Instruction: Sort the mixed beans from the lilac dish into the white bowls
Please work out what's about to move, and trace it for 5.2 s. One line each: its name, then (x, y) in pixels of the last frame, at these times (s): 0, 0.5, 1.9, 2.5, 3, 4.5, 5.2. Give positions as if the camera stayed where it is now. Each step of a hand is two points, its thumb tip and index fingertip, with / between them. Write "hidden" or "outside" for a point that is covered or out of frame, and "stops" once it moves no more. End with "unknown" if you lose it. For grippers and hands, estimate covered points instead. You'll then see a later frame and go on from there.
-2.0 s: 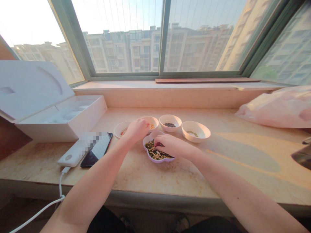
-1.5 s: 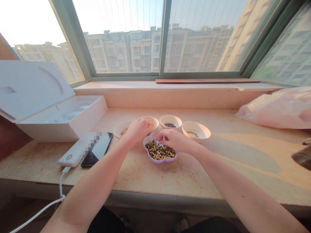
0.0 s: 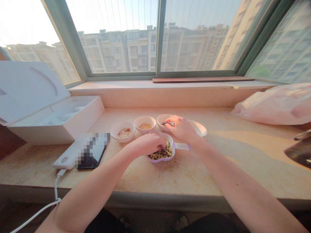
yellow soybean: (163, 148) (155, 129) hidden hidden hidden hidden hidden
yellow soybean: hidden hidden hidden hidden (160, 146) (143, 123) hidden
left hand: (160, 147)/(162, 154) (155, 132)/(155, 136) (151, 128)/(154, 131) (155, 143)/(160, 148) (156, 144)/(157, 149) (141, 124)/(143, 126) (143, 125)/(144, 130)
right hand: (167, 125)/(165, 125) (163, 129)/(162, 130) (167, 124)/(165, 125) (168, 123)/(165, 122) (165, 125)/(163, 124) (161, 134)/(156, 136) (158, 141)/(153, 147)

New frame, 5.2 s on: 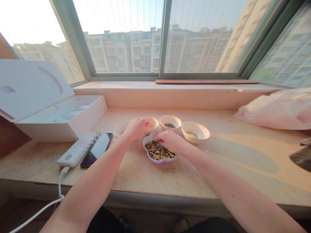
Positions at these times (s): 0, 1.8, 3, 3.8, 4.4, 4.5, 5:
yellow soybean: hidden (156, 147) (148, 123) hidden hidden hidden hidden
black bean: hidden hidden hidden (159, 151) (164, 131) (167, 124) (172, 121)
left hand: (145, 125)/(146, 130) (152, 146)/(154, 152) (147, 125)/(148, 130) (147, 126)/(147, 130) (152, 126)/(156, 128) (153, 134)/(157, 139) (155, 149)/(159, 155)
right hand: (160, 141)/(156, 147) (170, 125)/(167, 126) (165, 137)/(160, 140) (165, 149)/(160, 154) (164, 132)/(164, 133) (168, 127)/(169, 128) (174, 123)/(172, 124)

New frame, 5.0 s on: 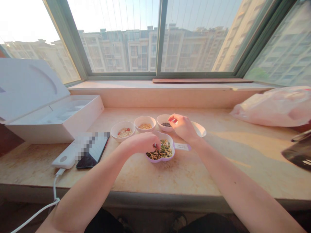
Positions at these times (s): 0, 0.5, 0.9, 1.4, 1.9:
yellow soybean: hidden (159, 148) (153, 123) (145, 122) hidden
left hand: (153, 148)/(157, 154) (154, 145)/(159, 151) (148, 126)/(154, 126) (143, 124)/(146, 125) (142, 125)/(145, 128)
right hand: (172, 122)/(169, 123) (173, 123)/(169, 122) (171, 124)/(167, 124) (165, 129)/(161, 130) (160, 146)/(153, 150)

